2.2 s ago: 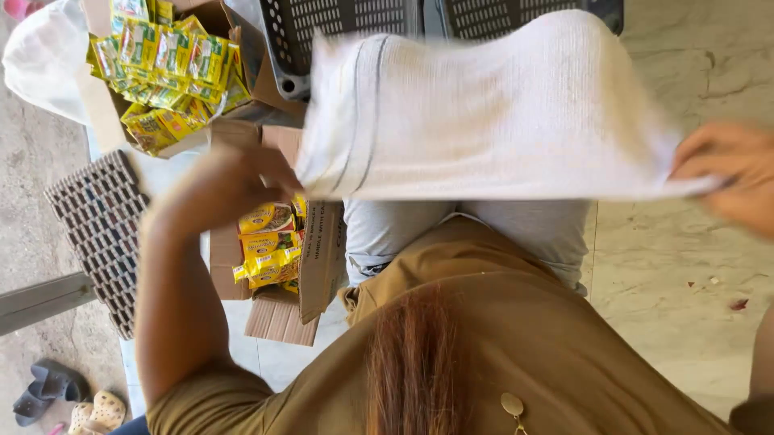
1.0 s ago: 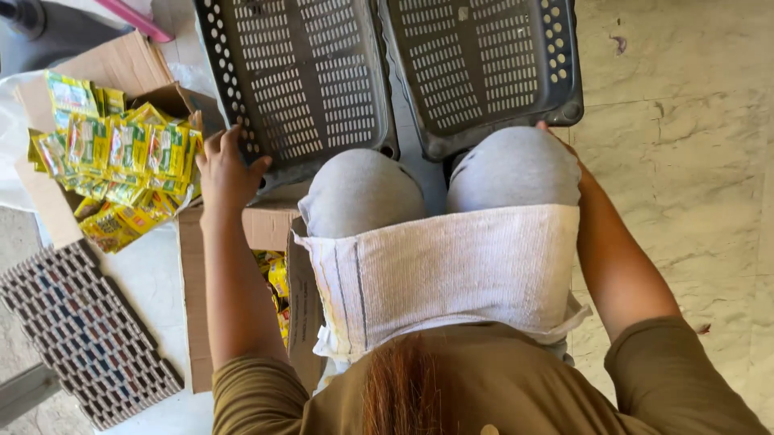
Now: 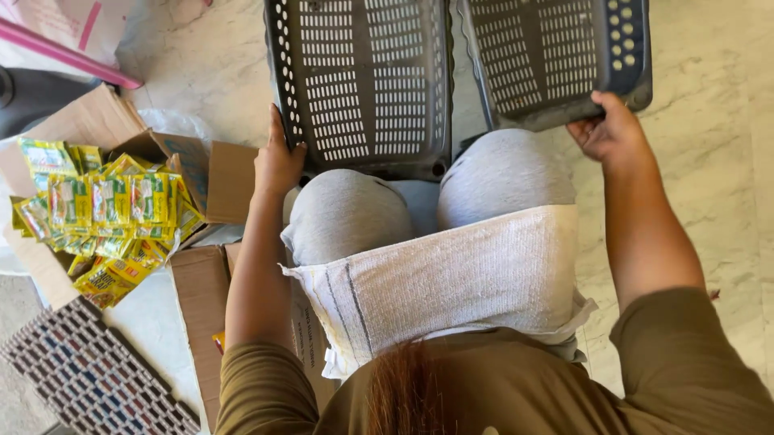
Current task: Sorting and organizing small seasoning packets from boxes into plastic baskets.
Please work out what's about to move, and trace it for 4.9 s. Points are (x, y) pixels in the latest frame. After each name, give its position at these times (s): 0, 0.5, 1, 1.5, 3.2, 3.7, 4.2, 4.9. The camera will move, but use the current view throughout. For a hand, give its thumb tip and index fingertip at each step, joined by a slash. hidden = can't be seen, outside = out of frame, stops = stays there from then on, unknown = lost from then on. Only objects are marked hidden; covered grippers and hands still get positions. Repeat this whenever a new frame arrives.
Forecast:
black plastic basket with sticker: (360, 66) (355, 68) (303, 72) (378, 62) (360, 149) stops
black plastic basket: (554, 42) (568, 41) (557, 48) (581, 40) hidden hidden hidden hidden
cardboard box of yellow-orange packets: (224, 326) (224, 326) (224, 326) (224, 326) (224, 326) outside outside outside
cardboard box of yellow-green packets: (118, 211) (118, 211) (118, 211) (118, 211) (118, 211) (118, 211) (118, 211) (168, 288)
left hand: (300, 149)/(266, 105) (310, 161)/(302, 144) (247, 135)/(242, 139) (328, 111)/(308, 110) (275, 286)/(263, 286) (306, 354)/(291, 336) (280, 375)/(279, 367) (241, 255)/(235, 250)
right hand: (597, 94)/(586, 98) (631, 91)/(624, 94) (595, 137)/(606, 130) (585, 149)/(599, 139) unknown

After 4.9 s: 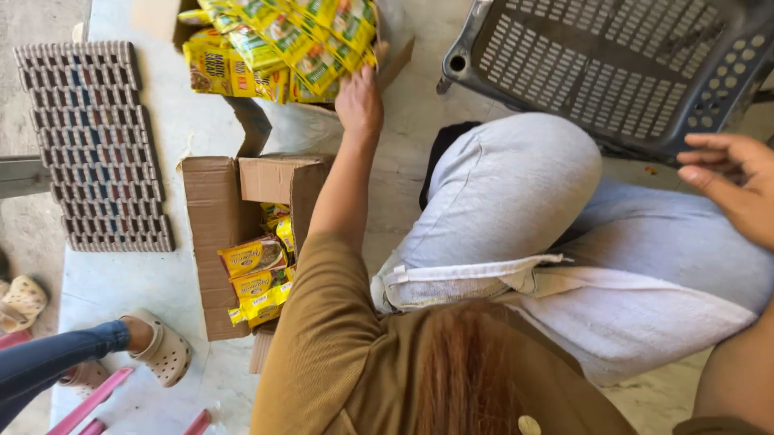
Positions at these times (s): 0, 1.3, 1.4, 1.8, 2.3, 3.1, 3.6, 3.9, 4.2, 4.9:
black plastic basket with sticker: (605, 60) (605, 60) (605, 60) (605, 60) (626, 57) (677, 55) outside stops
cardboard box of yellow-green packets: (284, 42) (335, 28) stops
folded strip of yellow-green packets: (308, 27) (369, 49) (391, 42) (687, 52) (727, 13) outside outside (757, 48) (759, 53) (751, 101)
left hand: (362, 77)/(361, 68) (365, 71)/(358, 32) (385, 52)/(379, 10) unknown
right hand: (685, 172)/(694, 147) (740, 161)/outside (761, 151)/outside (674, 50)/(660, 43) (751, 10)/(727, 6) outside/(757, 18) outside/(773, 2) (736, 16)/(711, 23) (735, 23)/(716, 28) (714, 91)/(709, 89)

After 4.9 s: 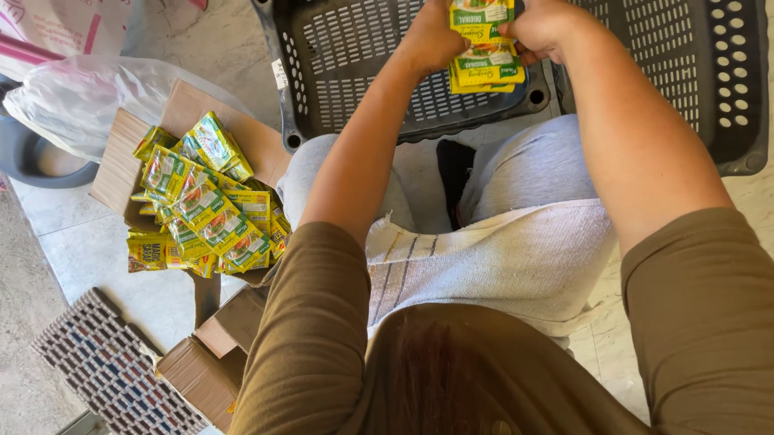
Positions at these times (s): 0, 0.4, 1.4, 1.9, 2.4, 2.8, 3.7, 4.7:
white striped towel: (490, 266) (490, 266) (490, 266) (490, 266) (490, 266) (454, 257) (404, 208) (434, 191)
folded strip of yellow-green packets: (484, 42) (440, 50) (471, 57) (468, 70) (467, 55) stops
left hand: (466, 44)/(465, 12) (422, 73)/(427, 20) (458, 82)/(453, 33) (424, 102)/(422, 62) (217, 178)/(206, 163) (345, 263)/(328, 245) (327, 265)/(308, 249) (306, 304)/(304, 297)
right hand: (499, 26)/(499, 24) (517, 40)/(526, 10) (525, 59)/(532, 53) (439, 66)/(435, 40) (266, 135)/(279, 120) (394, 176)/(404, 160) (553, 209)/(576, 201) (549, 285)/(548, 276)

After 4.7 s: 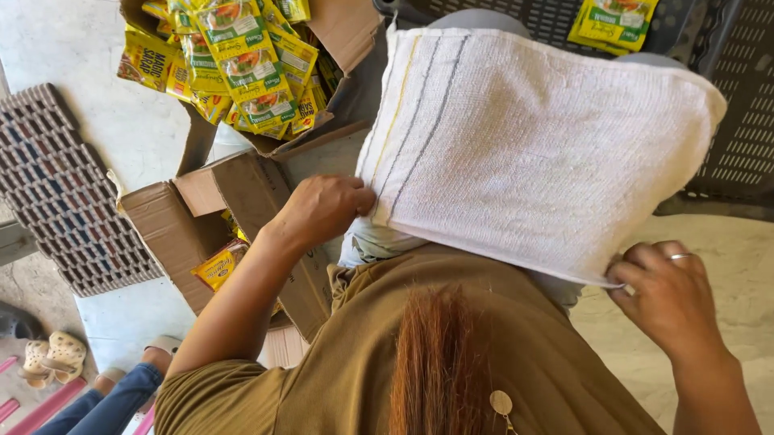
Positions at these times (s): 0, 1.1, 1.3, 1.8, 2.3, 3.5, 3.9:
folded strip of yellow-green packets: (246, 60) (255, 64) (250, 58) (249, 47) (259, 8) hidden hidden
left hand: (360, 213)/(363, 205) (259, 81)/(216, 59) (262, 82)/(218, 70) (252, 70)/(225, 49) (266, 50)/(214, 15) unknown
right hand: (611, 288)/(617, 279) (285, 53)/(281, 39) (296, 61)/(297, 46) (276, 66)/(286, 56) (273, 32)/(298, 7) unknown

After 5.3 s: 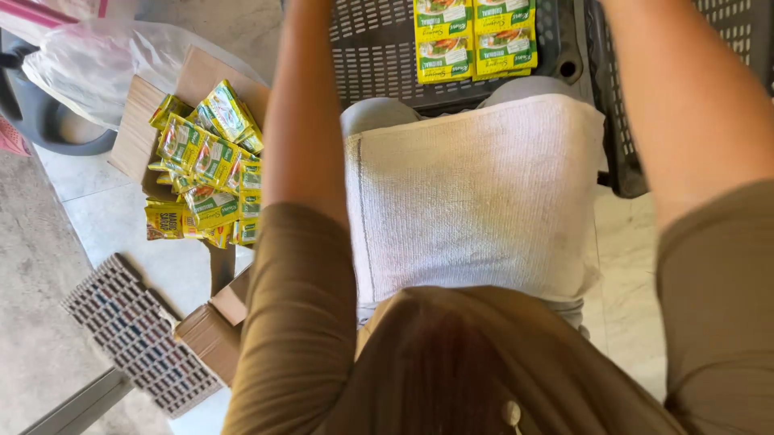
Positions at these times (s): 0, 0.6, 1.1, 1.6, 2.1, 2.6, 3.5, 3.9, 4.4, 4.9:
black plastic basket with sticker: (435, 36) (433, 39) (418, 39) (411, 58) (419, 23) stops
folded strip of yellow-green packets: (208, 157) (208, 157) (208, 157) (208, 157) (176, 235) (197, 221) (128, 276) (182, 243) (235, 231) (215, 172)
left hand: (380, 18)/outside (329, 118)/(296, 85) (314, 108)/(282, 79) (301, 122)/(269, 102) (212, 222)/(201, 219) (231, 215)/(191, 223) (165, 256)/(141, 241) (211, 236)/(192, 227) (236, 231)/(228, 220) (210, 178)/(214, 154)
right hand: (521, 43)/(525, 43) (568, 99)/(565, 84) (558, 79)/(547, 57) (419, 79)/(433, 50) (220, 224)/(206, 203) (252, 239)/(243, 221) (235, 201)/(241, 197) (229, 211)/(220, 214) (250, 214)/(246, 198) (259, 161)/(239, 135)

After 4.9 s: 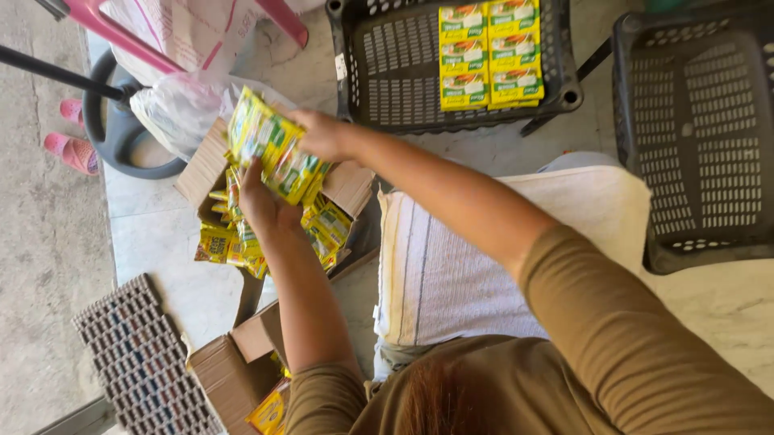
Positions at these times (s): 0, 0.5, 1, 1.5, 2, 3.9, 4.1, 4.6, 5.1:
folded strip of yellow-green packets: (278, 147) (428, 39) (406, 53) (407, 45) (415, 36) hidden (393, 78) stops
left hand: (258, 160)/(264, 140) (412, 18)/(418, 7) (403, 46)/(389, 23) (399, 43)/(378, 19) (421, 48)/(382, 12) (264, 205)/(255, 196) (277, 173)/(264, 165) (246, 140)/(257, 180) (254, 166)/(255, 180)
right hand: (307, 151)/(289, 127) (463, 52)/(449, 5) (457, 53)/(456, 19) (475, 95)/(467, 58) (469, 73)/(460, 45) unknown

